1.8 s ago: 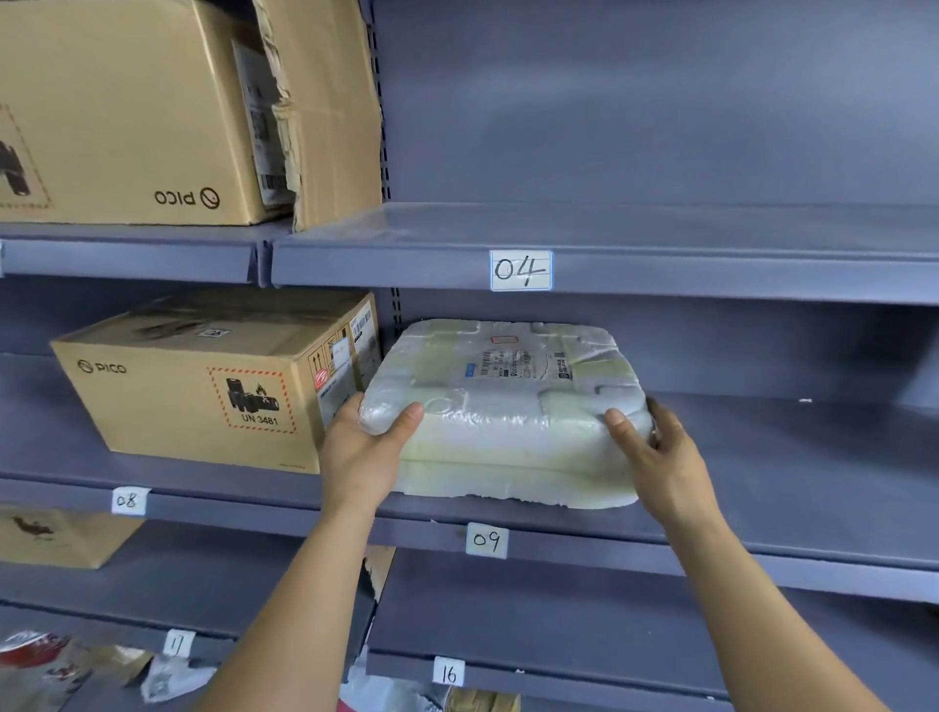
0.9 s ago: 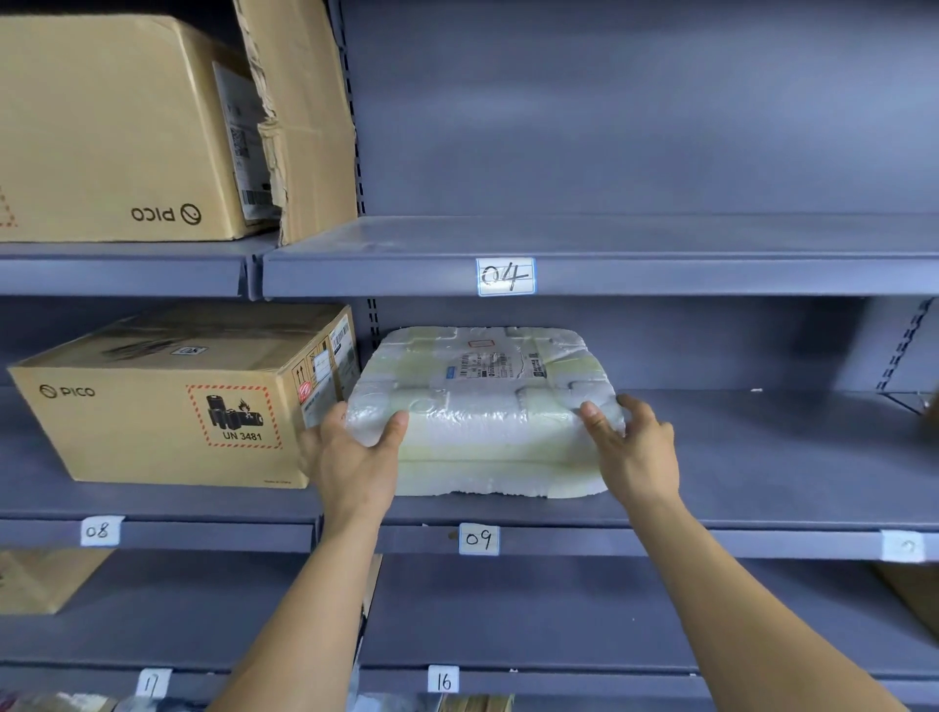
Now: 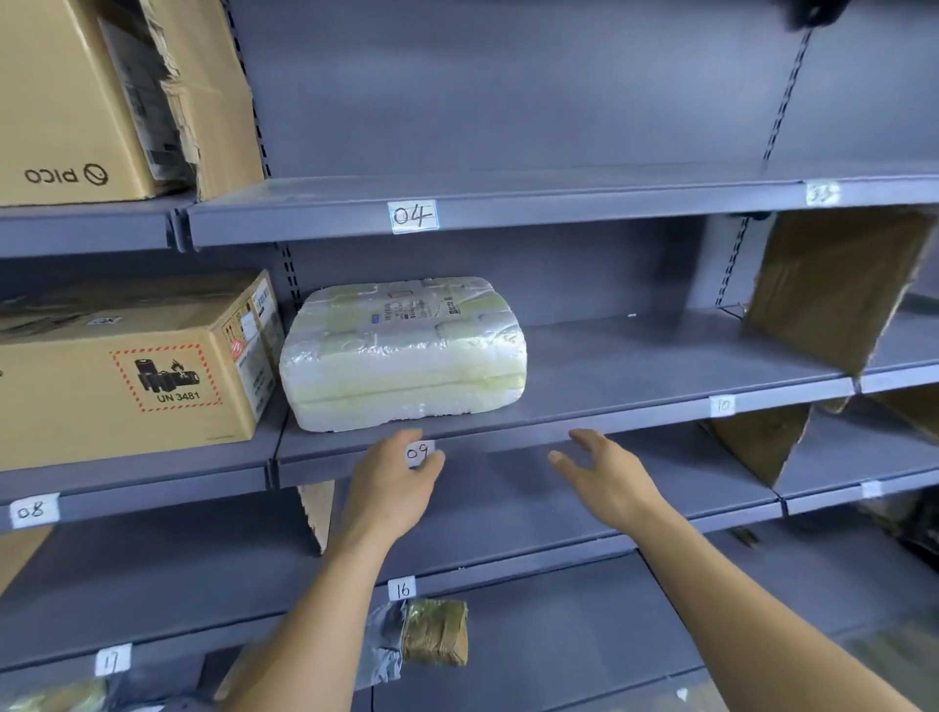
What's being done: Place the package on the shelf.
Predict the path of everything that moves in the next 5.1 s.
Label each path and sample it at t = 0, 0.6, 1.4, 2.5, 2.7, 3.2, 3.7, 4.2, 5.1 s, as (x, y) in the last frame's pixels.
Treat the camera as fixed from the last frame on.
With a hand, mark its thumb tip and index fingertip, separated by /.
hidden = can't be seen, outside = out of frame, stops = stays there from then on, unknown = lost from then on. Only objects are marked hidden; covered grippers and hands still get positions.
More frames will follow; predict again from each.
left hand: (434, 446)/(416, 422) (785, 605)/(734, 554) outside outside outside outside outside outside outside
right hand: (553, 447)/(571, 425) (879, 633)/(884, 607) outside outside outside outside outside outside outside

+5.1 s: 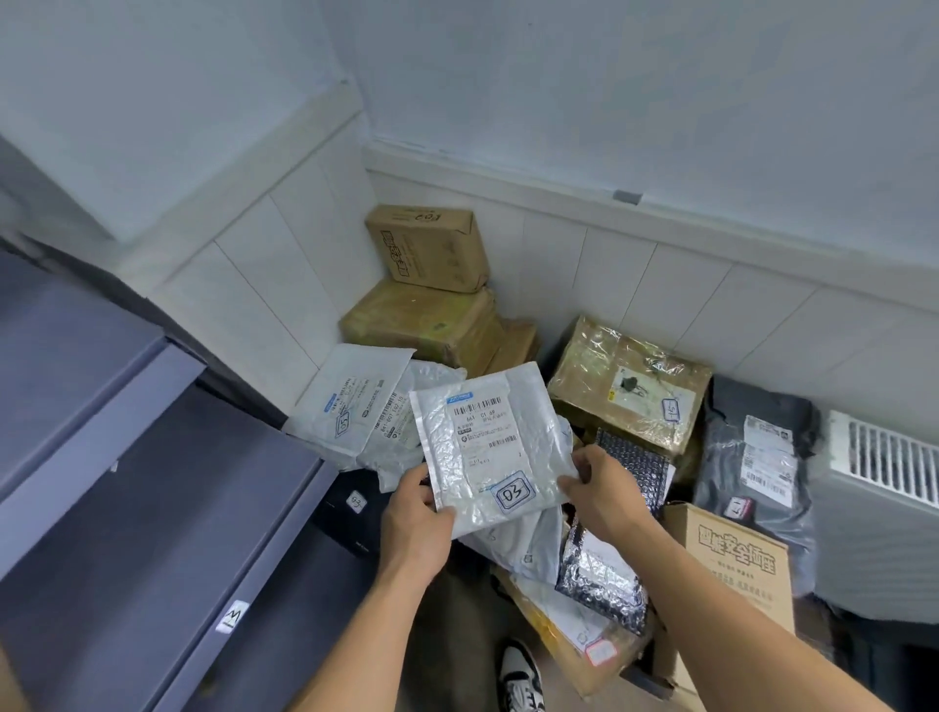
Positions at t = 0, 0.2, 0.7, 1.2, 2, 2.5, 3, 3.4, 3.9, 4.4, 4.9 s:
white padded mailer marked 03: (491, 448) (488, 438) (471, 495) (379, 645) hidden hidden hidden hidden hidden hidden hidden
left hand: (448, 510)/(441, 467) (437, 522)/(421, 464) (359, 654)/(319, 548) outside unknown
right hand: (565, 475)/(569, 468) (567, 487)/(575, 481) (602, 627)/(622, 586) outside/(657, 654) unknown

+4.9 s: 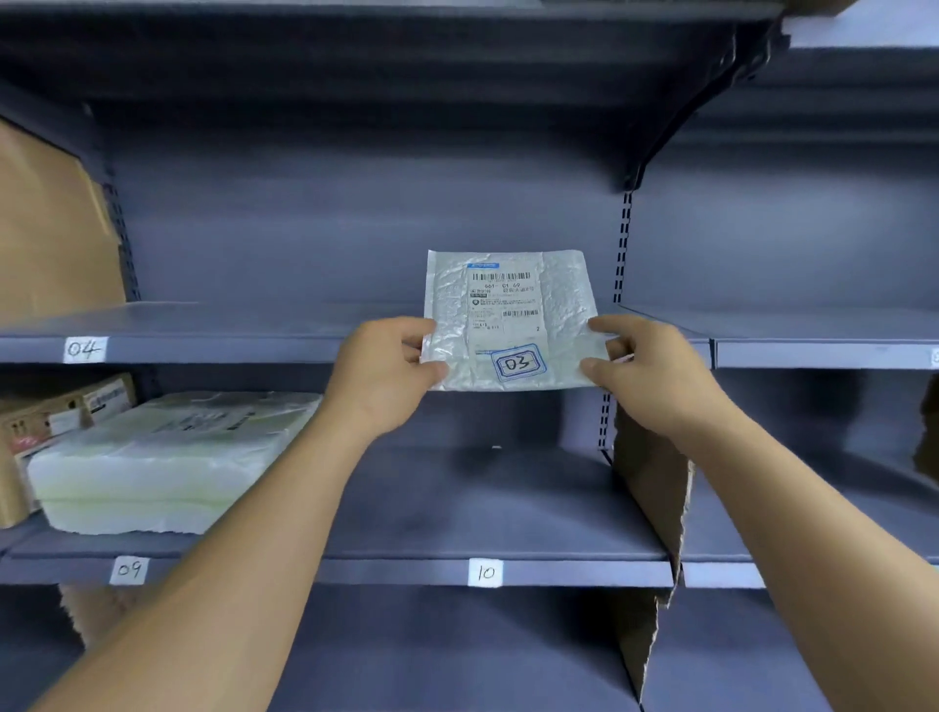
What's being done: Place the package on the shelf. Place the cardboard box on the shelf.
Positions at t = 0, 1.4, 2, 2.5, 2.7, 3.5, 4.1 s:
white padded mailer marked 03: (512, 320) (431, 305) (427, 308) (427, 308) (427, 308) (427, 308) hidden
left hand: (440, 365)/(437, 324) (398, 307)/(381, 325) (380, 308)/(371, 319) (394, 349)/(398, 330) (442, 400)/(441, 373) outside outside
right hand: (585, 358)/(585, 320) (473, 307)/(479, 321) (485, 316)/(503, 335) (520, 371)/(531, 353) (537, 420)/(554, 391) outside outside

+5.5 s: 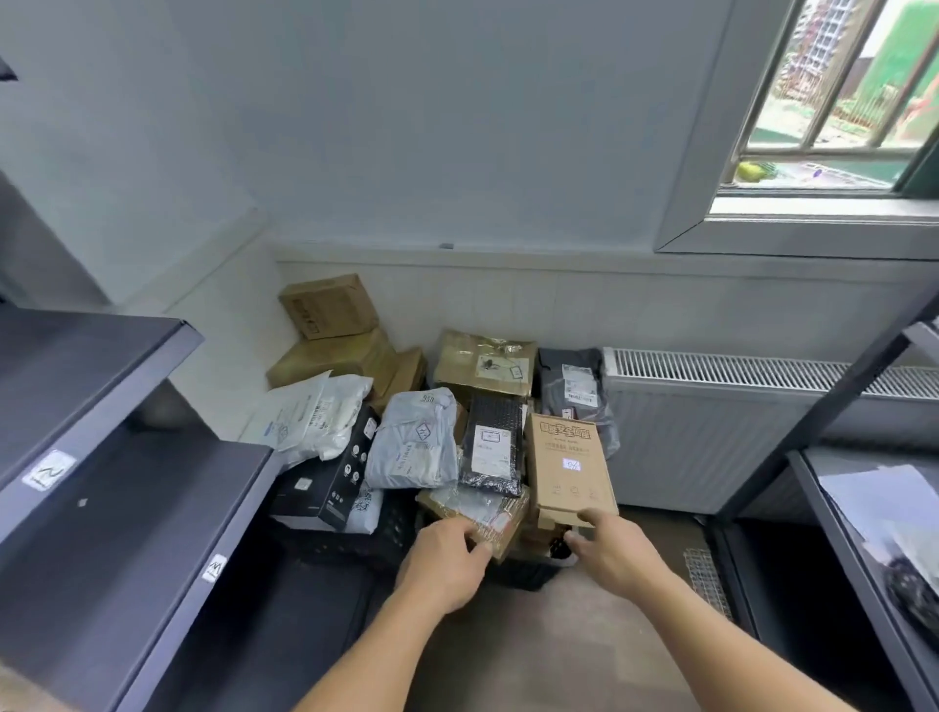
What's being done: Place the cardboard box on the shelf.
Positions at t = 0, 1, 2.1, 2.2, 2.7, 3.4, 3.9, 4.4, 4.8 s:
flat printed cardboard box marked 06: (571, 468) (569, 469) (532, 374) (511, 368) (327, 434) outside hidden hidden hidden
left hand: (490, 539)/(481, 531) (548, 487)/(527, 472) (540, 450)/(512, 410) (519, 445)/(486, 407) (359, 580)/(283, 523) outside unknown
right hand: (569, 530)/(577, 514) (605, 481)/(621, 482) (577, 437)/(576, 371) (562, 435)/(564, 357) (424, 500)/(410, 414) outside unknown

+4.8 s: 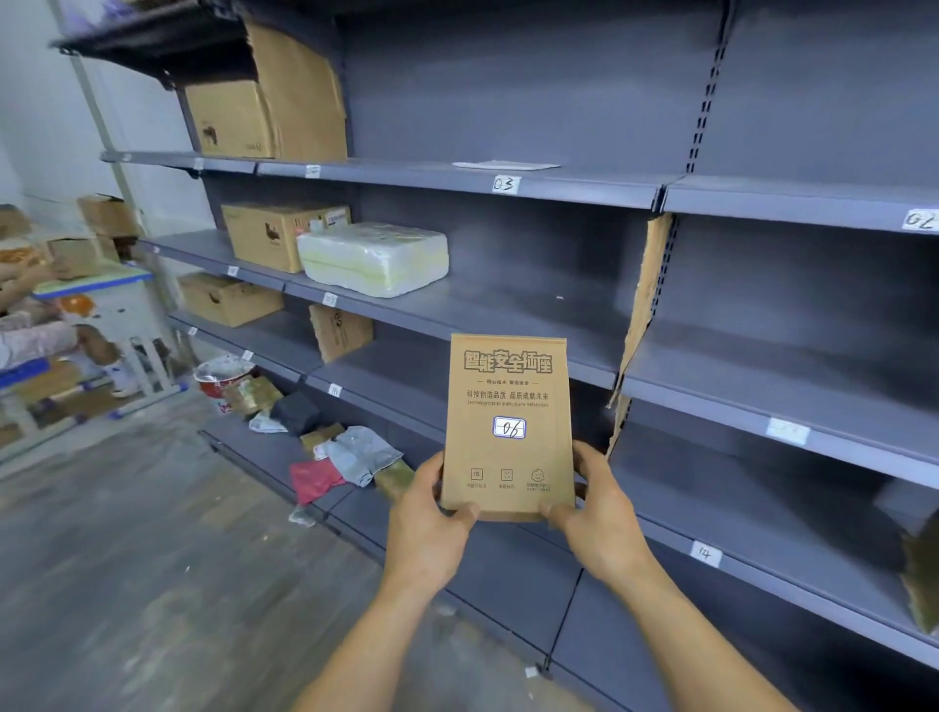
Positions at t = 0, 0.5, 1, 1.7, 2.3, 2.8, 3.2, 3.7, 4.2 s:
flat printed cardboard box marked 06: (508, 426) (402, 389) (316, 322) (210, 295) (159, 293) (121, 270) (101, 264) (96, 251) (122, 234)
left hand: (472, 512)/(465, 456) (374, 458)/(365, 417) (299, 379)/(285, 344) (188, 338)/(180, 314) (138, 329)/(134, 308) (101, 301)/(96, 280) (76, 296)/(78, 278) (69, 279)/(70, 259) (99, 256)/(105, 240)
right hand: (550, 507)/(561, 443) (438, 446)/(444, 399) (354, 360)/(359, 328) (237, 329)/(244, 301) (182, 322)/(192, 299) (144, 293)/(155, 274) (111, 286)/(129, 270) (103, 275)/(124, 259) (126, 256)/(139, 242)

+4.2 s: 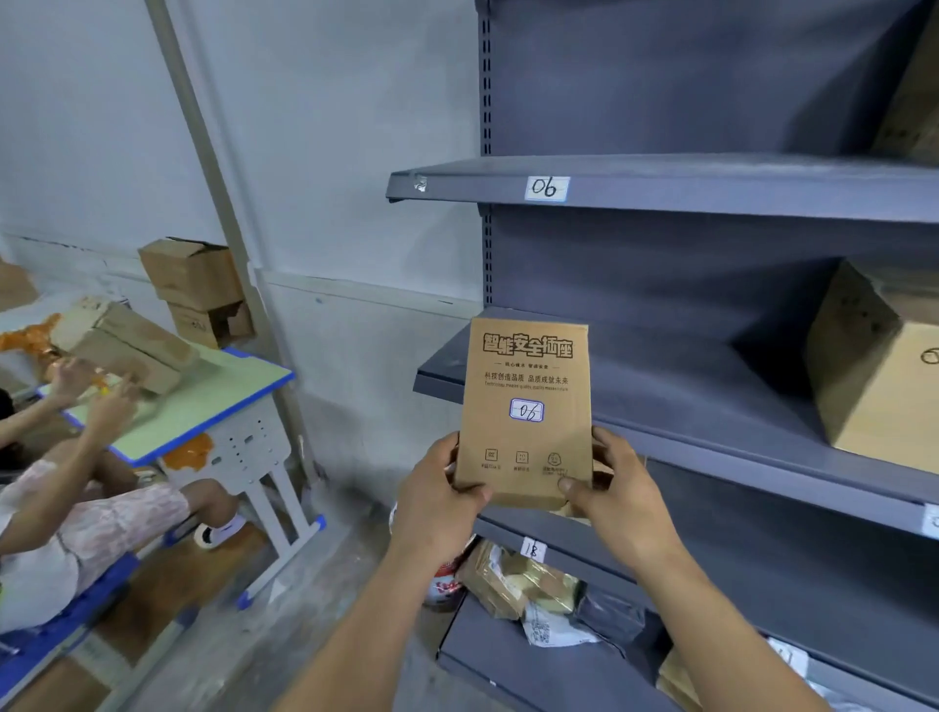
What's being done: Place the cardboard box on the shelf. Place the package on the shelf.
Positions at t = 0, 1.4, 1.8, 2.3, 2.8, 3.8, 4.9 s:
flat printed cardboard box marked 06: (525, 411) (495, 210) (475, 133) (496, 150) (509, 151) (492, 144) (491, 142)
left hand: (486, 492)/(478, 435) (367, 288)/(363, 229) (377, 162)/(365, 135) (417, 122)/(421, 133) (447, 127)/(433, 160) (408, 137)/(415, 158) (455, 418)/(463, 412)
right hand: (566, 486)/(578, 432) (445, 277)/(455, 229) (451, 140)/(472, 153) (476, 120)/(492, 151) (495, 128)/(521, 148) (479, 127)/(510, 155) (493, 428)/(516, 443)

